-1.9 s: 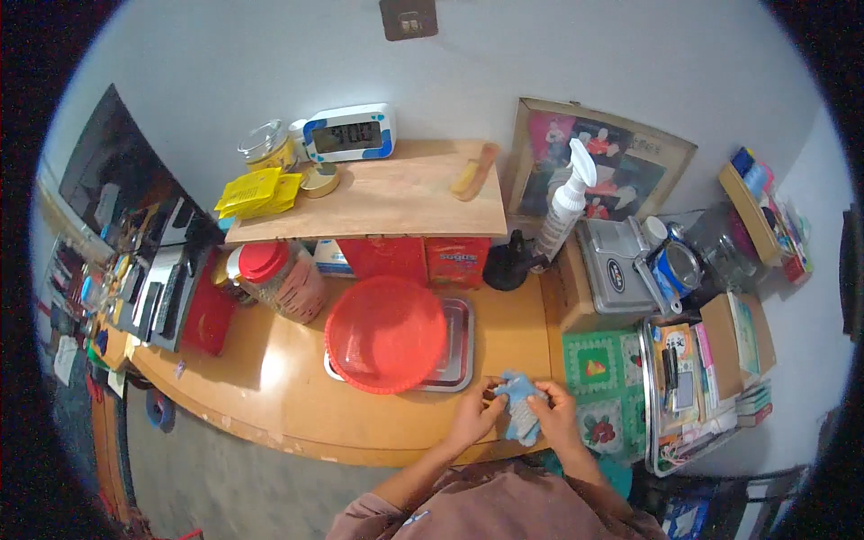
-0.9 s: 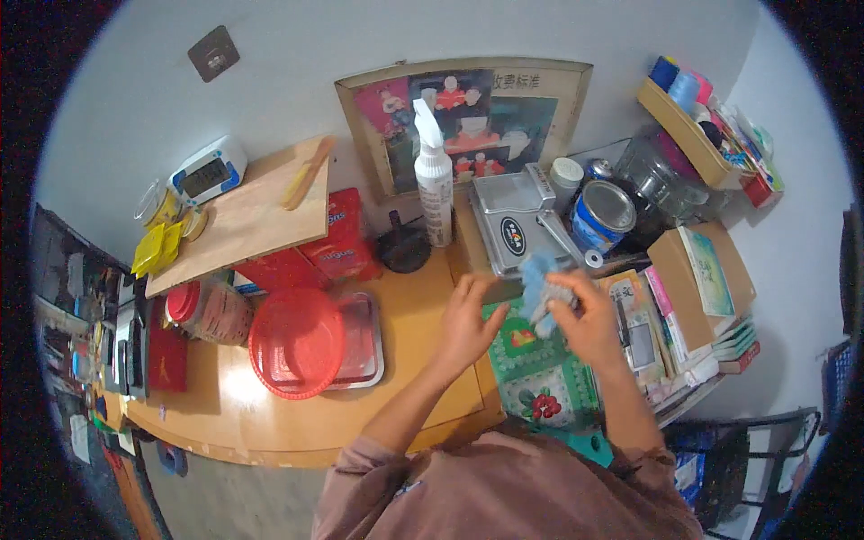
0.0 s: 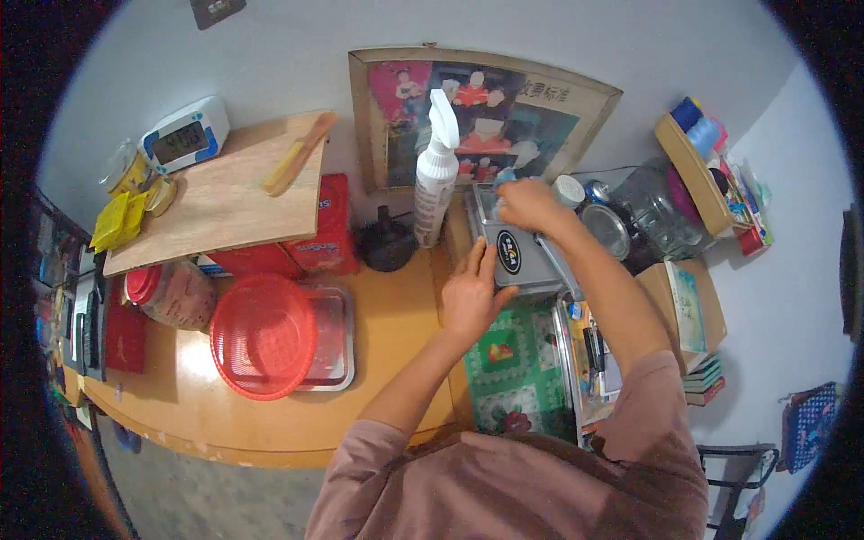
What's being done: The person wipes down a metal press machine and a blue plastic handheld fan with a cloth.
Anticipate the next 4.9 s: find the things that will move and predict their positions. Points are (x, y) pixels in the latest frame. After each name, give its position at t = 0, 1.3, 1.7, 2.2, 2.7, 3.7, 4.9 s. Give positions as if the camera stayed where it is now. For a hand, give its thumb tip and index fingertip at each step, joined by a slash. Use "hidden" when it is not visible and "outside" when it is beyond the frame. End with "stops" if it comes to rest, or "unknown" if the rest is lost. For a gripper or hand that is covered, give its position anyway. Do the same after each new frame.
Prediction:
light blue cloth: (505, 182) (510, 275) (547, 301) (440, 352) (525, 292) (522, 294) (483, 342)
left hand: (510, 289)/(490, 246) (490, 301)/(474, 236) (487, 302)/(486, 246) (460, 274)/(486, 245) (481, 287)/(485, 247) (476, 290)/(481, 249) (501, 279)/(484, 241)
right hand: (502, 206)/(501, 197) (515, 293)/(512, 284) (549, 304)/(559, 291) (447, 348)/(446, 338) (514, 302)/(523, 288) (504, 307)/(521, 286) (484, 350)/(484, 334)

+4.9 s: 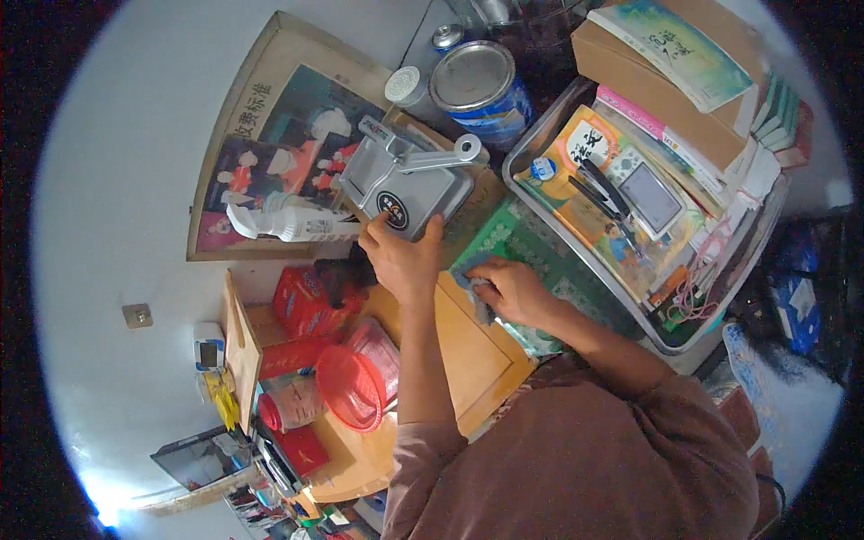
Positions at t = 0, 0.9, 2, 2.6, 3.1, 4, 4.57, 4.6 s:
light blue cloth: (474, 283) (496, 248) (422, 139) (415, 133) (451, 165) (470, 202) hidden hidden
silver lever handle of the metal press: (435, 159) (444, 152) (416, 193) (416, 193) (416, 193) (416, 193) (433, 170) (434, 167)
left hand: (433, 223)/(382, 216) (484, 183)/(458, 136) (441, 241)/(374, 201) (434, 240)/(379, 205) (466, 234)/(368, 213) (442, 246)/(373, 227) (482, 203)/(455, 174) (484, 196)/(456, 165)
right hand: (480, 289)/(470, 275) (504, 234)/(500, 219) (433, 154)/(428, 141) (417, 143)/(415, 135) (473, 179)/(456, 165) (488, 196)/(472, 184) (510, 239)/(507, 227) (514, 241)/(512, 229)

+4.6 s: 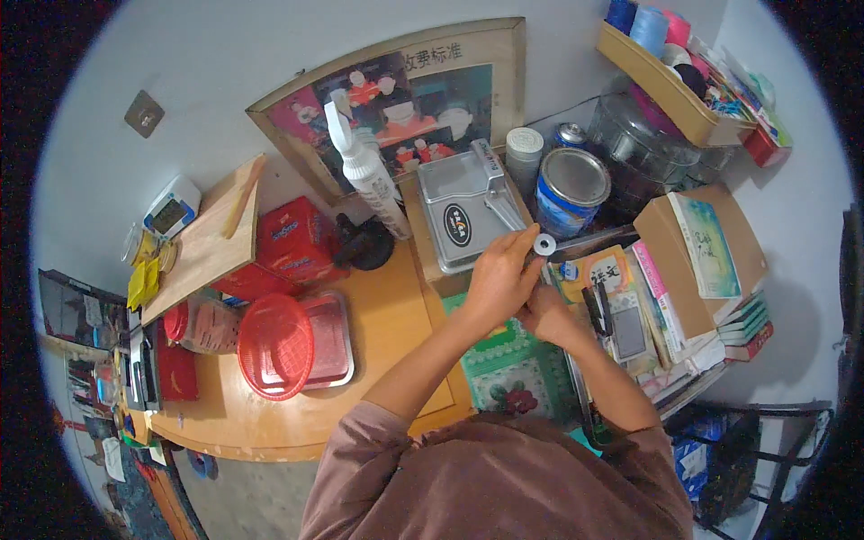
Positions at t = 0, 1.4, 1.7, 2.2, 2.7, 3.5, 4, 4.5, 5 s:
light blue cloth: hidden hidden hidden (510, 232) (444, 214) (413, 204) (430, 181) (445, 235) (430, 188)
silver lever handle of the metal press: (512, 217) (524, 201) stops
left hand: (537, 264)/(534, 229) (574, 239)/(568, 184) (573, 239)/(571, 194) (433, 278)/(423, 255) (455, 296)/(444, 266) (424, 229)/(413, 211) (442, 193)/(426, 181) (464, 269)/(445, 241) (448, 209)/(431, 192)
right hand: (512, 309)/(514, 298) (517, 306)/(511, 288) (515, 307)/(510, 290) (524, 249)/(517, 225) (452, 226)/(452, 214) (463, 249)/(460, 226) (461, 251)/(455, 225) (475, 241)/(468, 209) (485, 235)/(475, 193)

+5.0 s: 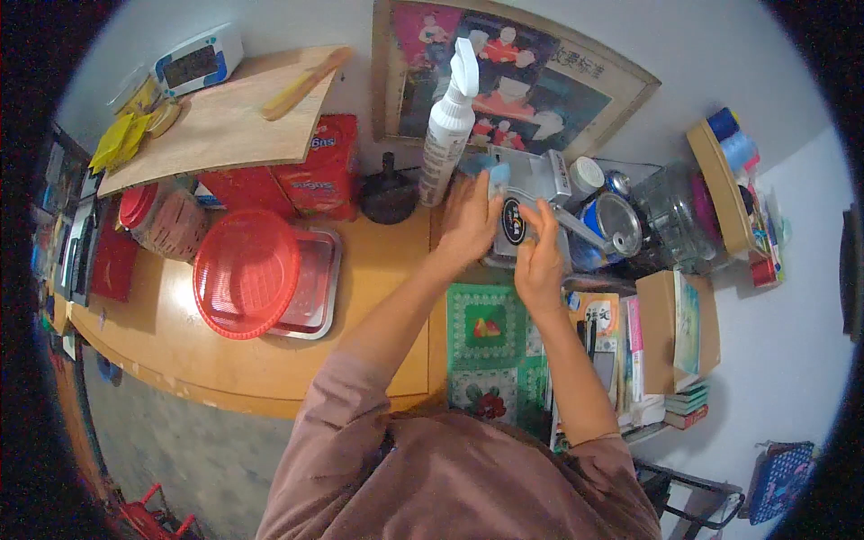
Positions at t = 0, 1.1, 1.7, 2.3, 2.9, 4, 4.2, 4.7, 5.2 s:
light blue cloth: (486, 170) (477, 262) (462, 272) (473, 301) (510, 339) (605, 459) (598, 446) (637, 428) (605, 449)
left hand: (497, 199)/(484, 174) (455, 261)/(475, 238) (453, 269)/(455, 253) (473, 280)/(476, 271) (494, 338)/(500, 333) (507, 449)/(510, 445) (541, 456)/(550, 449) (536, 439)/(550, 430) (526, 427)/(533, 413)
right hand: (530, 241)/(543, 199) (518, 239)/(532, 205) (505, 239)/(522, 206) (506, 247)/(518, 220) (513, 369)/(522, 338) (607, 466)/(621, 455) (599, 452)/(608, 443) (634, 437)/(645, 428) (605, 457)/(618, 443)

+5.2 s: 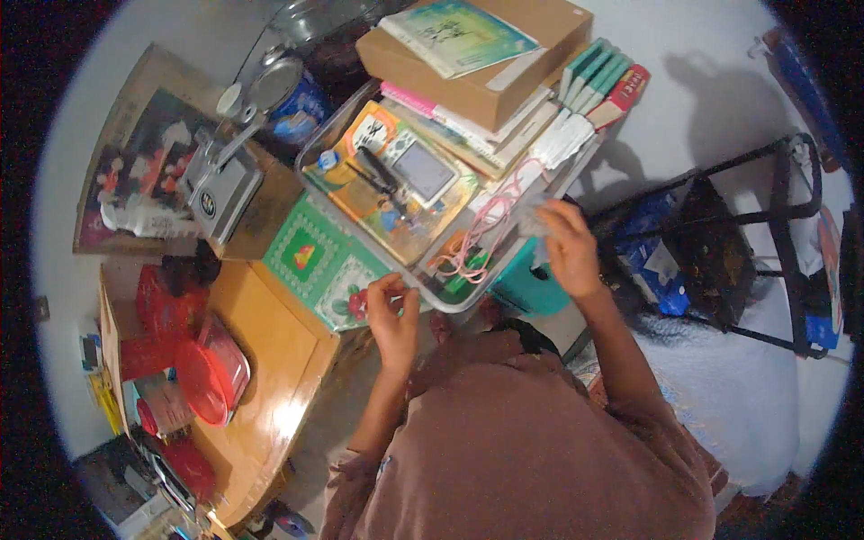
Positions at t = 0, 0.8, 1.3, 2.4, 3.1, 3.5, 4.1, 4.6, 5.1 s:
light blue cloth: (536, 229) (417, 285) (388, 260) (359, 99) (313, 157) (331, 209) (391, 229) (382, 223) (404, 297)
left hand: (412, 292)/(398, 277) (406, 280)/(424, 281) (400, 296)/(382, 270) (360, 113)/(361, 101) (307, 181)/(304, 171) (340, 240)/(335, 224) (384, 257)/(374, 230) (369, 258)/(367, 225) (406, 295)/(384, 260)
right hand: (552, 237)/(541, 211) (424, 274)/(413, 267) (397, 262)/(391, 254) (393, 300)/(375, 273) (392, 295)/(375, 272) (391, 291)/(380, 271) (392, 280)/(386, 269) (401, 272)/(393, 261) (410, 306)/(401, 277)

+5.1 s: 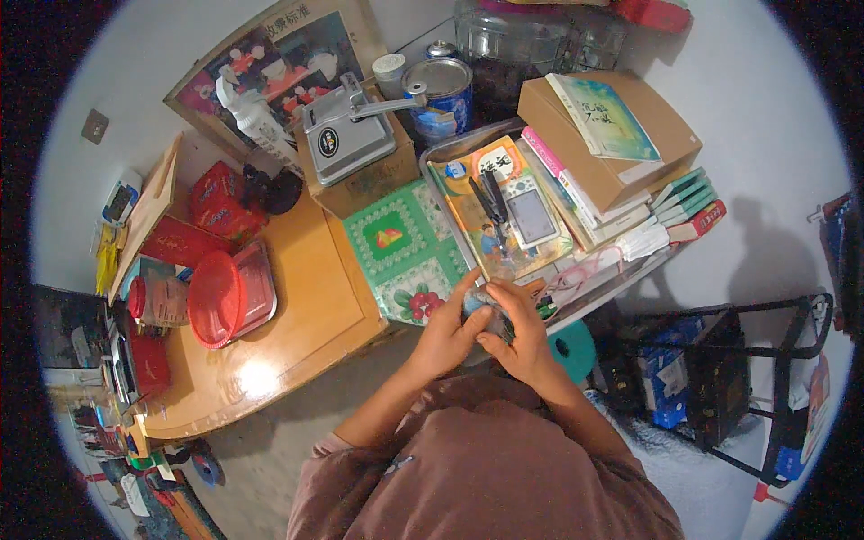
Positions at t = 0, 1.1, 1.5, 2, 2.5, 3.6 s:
light blue cloth: (483, 310) (550, 276) (484, 265) (545, 225) (500, 237) (472, 297)
black stapler: (487, 198) (484, 215) (502, 242) (489, 267) (496, 286) hidden
left hand: (485, 310)/(475, 272) (469, 230)/(479, 217) (486, 293)/(491, 266) (466, 281)/(488, 271) (481, 289)/(488, 284) (466, 282)/(489, 287)
right hand: (488, 320)/(494, 292) (557, 280)/(556, 268) (476, 277)/(488, 241) (542, 217)/(543, 211) (496, 250)/(504, 224) (477, 302)/(480, 281)

